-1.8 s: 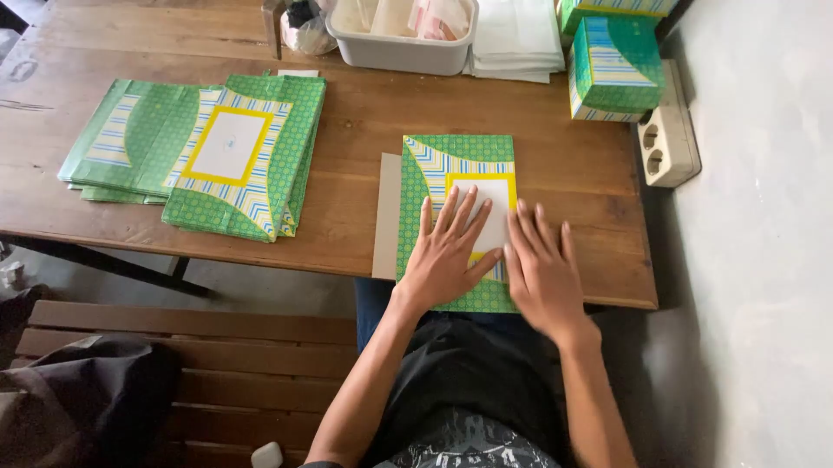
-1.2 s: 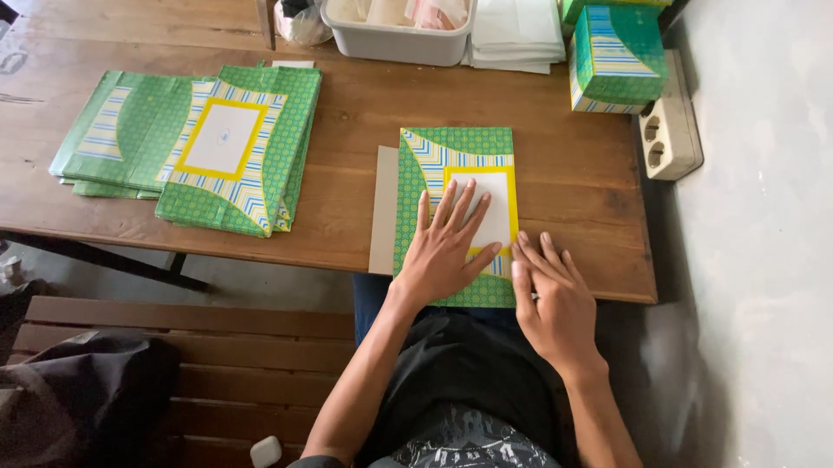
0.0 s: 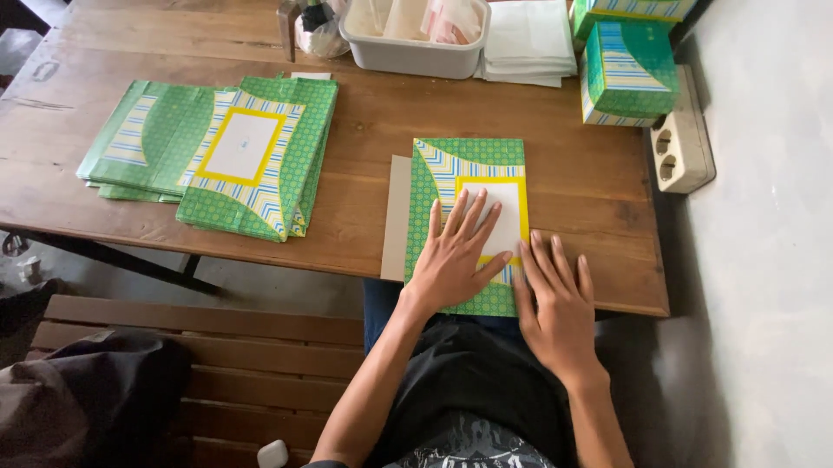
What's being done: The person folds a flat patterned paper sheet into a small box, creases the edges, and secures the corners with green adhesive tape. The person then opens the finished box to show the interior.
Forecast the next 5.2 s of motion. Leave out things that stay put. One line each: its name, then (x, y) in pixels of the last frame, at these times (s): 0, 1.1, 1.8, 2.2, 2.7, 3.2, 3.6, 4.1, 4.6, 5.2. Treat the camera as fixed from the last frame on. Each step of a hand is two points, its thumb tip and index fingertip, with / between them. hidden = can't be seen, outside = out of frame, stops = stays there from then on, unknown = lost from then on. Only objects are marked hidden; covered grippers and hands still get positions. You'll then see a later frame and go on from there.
green patterned cardboard box sheet: (463, 225) (467, 225) (470, 231) (474, 222) (540, 210) (563, 219) (530, 227) (498, 223) (494, 217) (533, 218)
left hand: (512, 257)/(498, 208) (508, 254)/(494, 201) (448, 264)/(406, 215) (455, 252)/(423, 195) (524, 231)/(538, 187) (568, 291)/(564, 245) (535, 288)/(536, 236) (404, 233)/(375, 200) (391, 229)/(377, 198) (509, 266)/(501, 204)
right hand: (515, 280)/(519, 241) (500, 200)/(521, 163) (500, 206)/(522, 172) (501, 207)/(521, 173) (600, 208)/(598, 184) (631, 256)/(624, 225) (698, 273)/(670, 238) (522, 260)/(513, 227) (450, 255)/(447, 217) (521, 245)/(524, 199)

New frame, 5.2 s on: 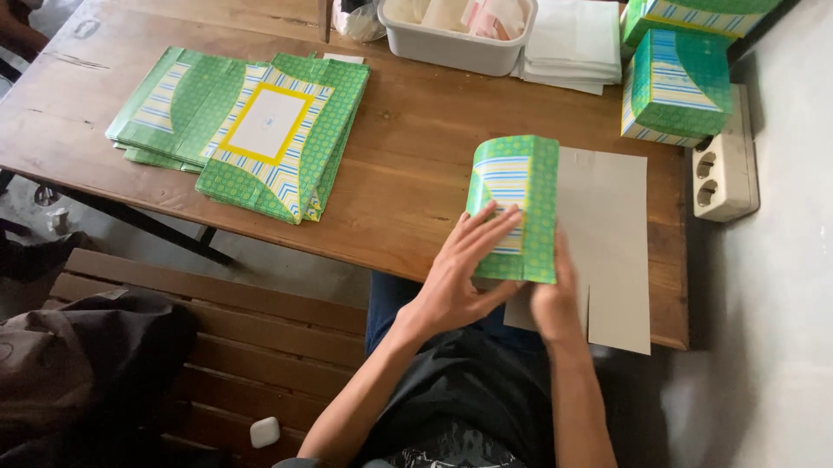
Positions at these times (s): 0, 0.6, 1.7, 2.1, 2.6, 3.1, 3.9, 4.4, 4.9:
left hand: (522, 281)/(522, 216) (526, 300)/(544, 250) (502, 266)/(499, 208) (501, 269)/(495, 209) (495, 220)/(483, 166) (481, 281)/(472, 215) (472, 275)/(474, 237) (477, 244)/(484, 216) (494, 208)/(493, 180)
right hand: (537, 259)/(546, 212) (599, 258)/(595, 217) (525, 254)/(526, 228) (511, 259)/(514, 226) (508, 261)/(510, 229) (506, 259)/(505, 229) (511, 261)/(516, 239) stops

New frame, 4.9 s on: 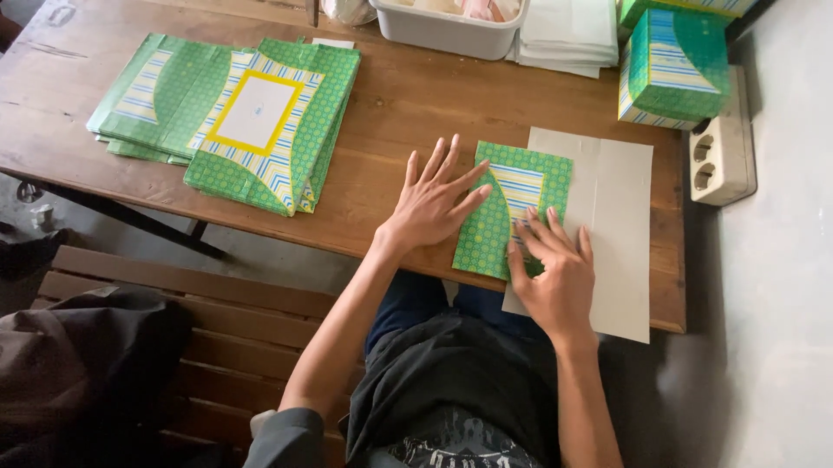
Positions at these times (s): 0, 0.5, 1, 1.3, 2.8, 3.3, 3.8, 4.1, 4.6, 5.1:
green patterned cardboard box sheet: (556, 224) (562, 226) (563, 225) (561, 227) (562, 225) (561, 226) (555, 225) (544, 237) (569, 243) (659, 274)
left hand: (490, 194)/(489, 166) (490, 207)/(489, 170) (485, 282)/(483, 231) (481, 290)/(485, 242) (488, 200)/(469, 153) (494, 210)/(472, 149) (484, 191)/(486, 141) (467, 168)/(466, 134) (440, 207)/(456, 192) (503, 207)/(529, 114)
right hand: (508, 245)/(515, 222) (511, 204)/(529, 173) (507, 203)/(522, 167) (506, 204)/(521, 167) (554, 201)/(555, 194) (555, 201)/(561, 186) (548, 197)/(567, 181) (520, 221)/(539, 169) (615, 237)/(624, 179) (753, 213)/(743, 122)

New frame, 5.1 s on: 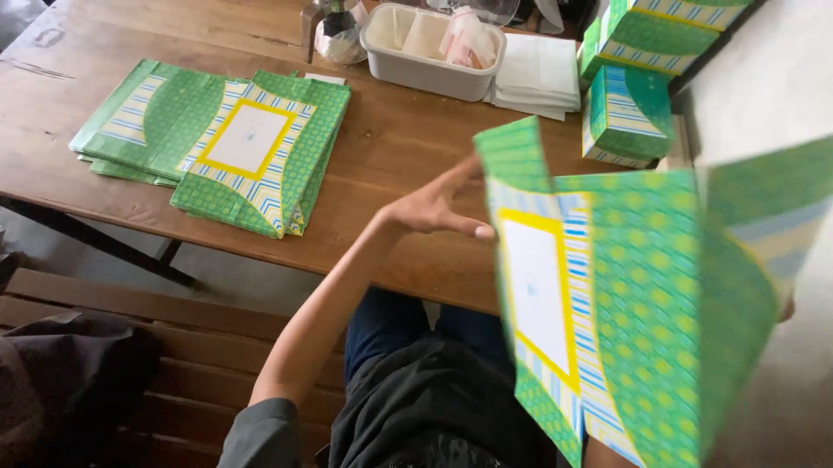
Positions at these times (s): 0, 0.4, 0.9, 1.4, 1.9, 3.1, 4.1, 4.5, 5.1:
green patterned cardboard box sheet: (625, 292) (548, 229) (483, 240) (479, 239) (452, 235) stops
left hand: (489, 234)/(509, 153) (432, 166)/(435, 154) (482, 270)/(496, 231) (515, 304)/(524, 243) (448, 227)/(457, 178) (510, 292)/(510, 231) stops
right hand: (696, 239)/(683, 167) (686, 235)/(678, 195) (600, 237)/(608, 221) (573, 270)/(570, 249) (509, 279)/(507, 248) (526, 297)/(524, 272) (513, 230)/(518, 200) (521, 226)/(527, 192) (516, 318)/(519, 280)

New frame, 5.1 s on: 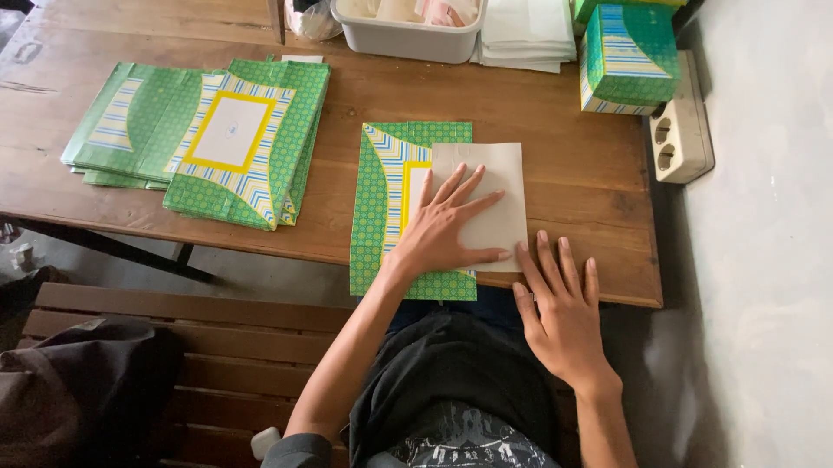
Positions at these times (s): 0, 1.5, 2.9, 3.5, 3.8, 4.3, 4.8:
green patterned cardboard box sheet: (440, 209) (441, 208) (439, 206) (440, 205) (449, 208) (589, 161) (492, 177)
left hand: (507, 260)/(504, 196) (509, 258)/(507, 194) (510, 256)/(464, 149) (510, 255)/(460, 147) (470, 199)/(426, 122) (522, 212)/(513, 127) (367, 180)/(345, 132)
right hand: (516, 286)/(517, 246) (517, 189)/(515, 157) (508, 220)/(507, 183) (505, 185)/(525, 154) (521, 214)/(526, 186) (604, 206)/(605, 181) (600, 208)/(601, 198)

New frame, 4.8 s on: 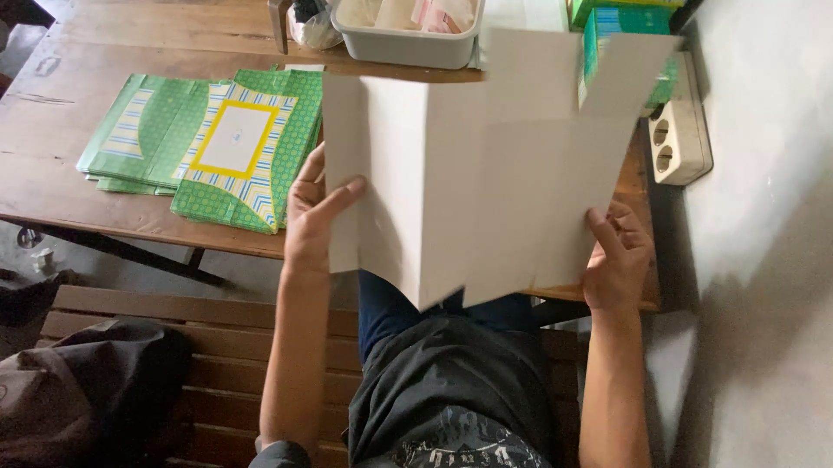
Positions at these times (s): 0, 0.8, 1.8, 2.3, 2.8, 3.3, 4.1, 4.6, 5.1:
green patterned cardboard box sheet: (482, 182) (466, 200) (460, 190) (460, 190) (459, 190) (460, 192) (454, 189) stops
left hand: (358, 186)/(338, 140) (477, 296)/(478, 234) (478, 287)/(485, 223) (478, 287)/(484, 224) (478, 289)/(484, 226) (479, 280)/(484, 226) (501, 238)/(520, 201) (509, 236)/(527, 232) (506, 228)/(528, 217)
right hand: (592, 211)/(593, 202) (597, 242)/(578, 217) (517, 227)/(525, 222) (507, 229)/(513, 225) (501, 231)/(508, 228) (500, 230)/(506, 229) (537, 275)/(543, 265) (525, 278)/(520, 278) (539, 249)/(521, 251)

